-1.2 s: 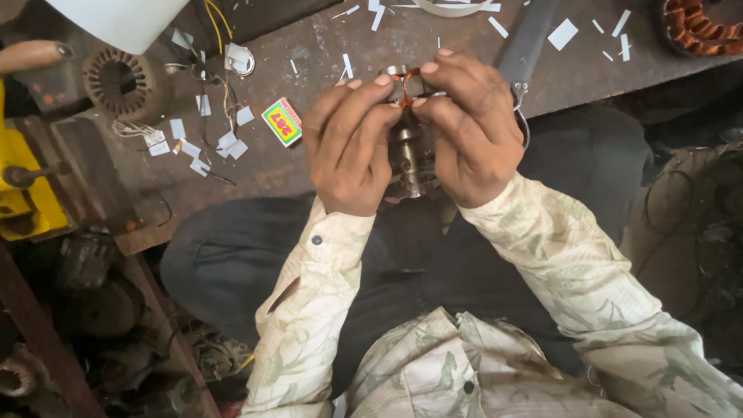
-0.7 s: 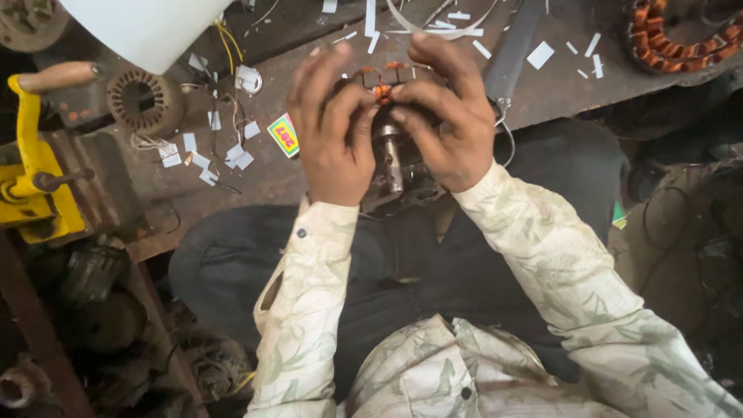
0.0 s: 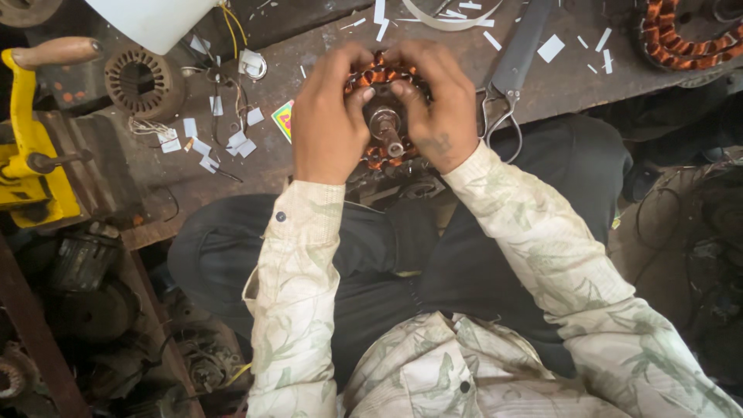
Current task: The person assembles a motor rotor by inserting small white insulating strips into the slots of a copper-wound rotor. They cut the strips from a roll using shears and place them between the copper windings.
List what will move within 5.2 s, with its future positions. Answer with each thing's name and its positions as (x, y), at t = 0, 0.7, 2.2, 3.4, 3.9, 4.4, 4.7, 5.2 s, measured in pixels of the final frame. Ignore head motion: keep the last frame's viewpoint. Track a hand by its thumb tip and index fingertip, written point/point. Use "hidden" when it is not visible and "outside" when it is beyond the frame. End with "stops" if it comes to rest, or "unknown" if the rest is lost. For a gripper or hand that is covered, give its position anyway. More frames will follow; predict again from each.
copper-wound rotor with shaft: (381, 117) (390, 102) (394, 106) stops
large metal shears: (511, 72) (511, 72) (505, 72) (478, 136) (476, 136) (488, 126) (480, 138) (474, 139)
long white insulating strip: (450, 22) (450, 22) (432, 19) outside outside (584, 25) stops
left hand: (364, 90)/(361, 55) (378, 81)/(361, 44) (392, 127)/(401, 98) (461, 54)/(456, 30) (461, 54)/(455, 30) (447, 46)/(454, 13) (452, 56)/(449, 14) (448, 61)/(443, 35)
right hand: (402, 84)/(396, 50) (467, 14)/outside (492, 126)/(522, 95) (454, 224)/(457, 156) (455, 214)/(458, 156) (459, 205)/(465, 143) (458, 220)/(458, 152) (453, 216)/(457, 153)

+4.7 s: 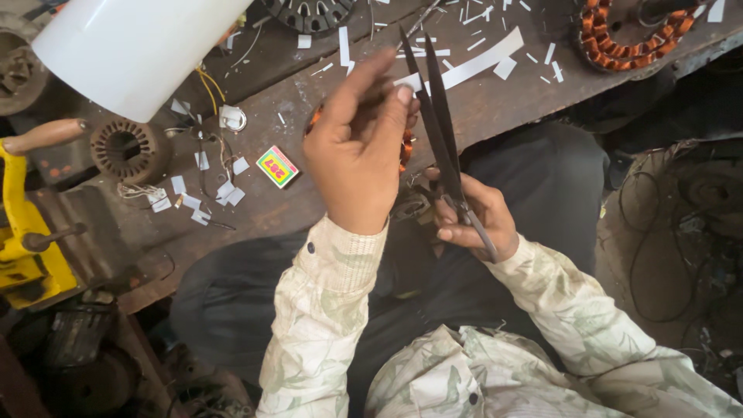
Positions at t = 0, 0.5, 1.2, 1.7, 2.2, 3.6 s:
large metal shears: (447, 158) (442, 160) (457, 139) (441, 60) (462, 45) (462, 45)
small white insulation piece: (407, 84) (405, 85) (379, 91) (360, 96) hidden (383, 117)
left hand: (400, 95)/(390, 61) (397, 100)/(388, 79) (378, 103)/(361, 70) (357, 108)/(348, 91) (350, 109)/(341, 96) (354, 114)/(345, 104)
right hand: (442, 237)/(431, 173) (437, 234)/(430, 174) (439, 198)/(451, 148) (473, 105)/(479, 72) (382, 102)/(369, 73) (404, 129)/(412, 109)

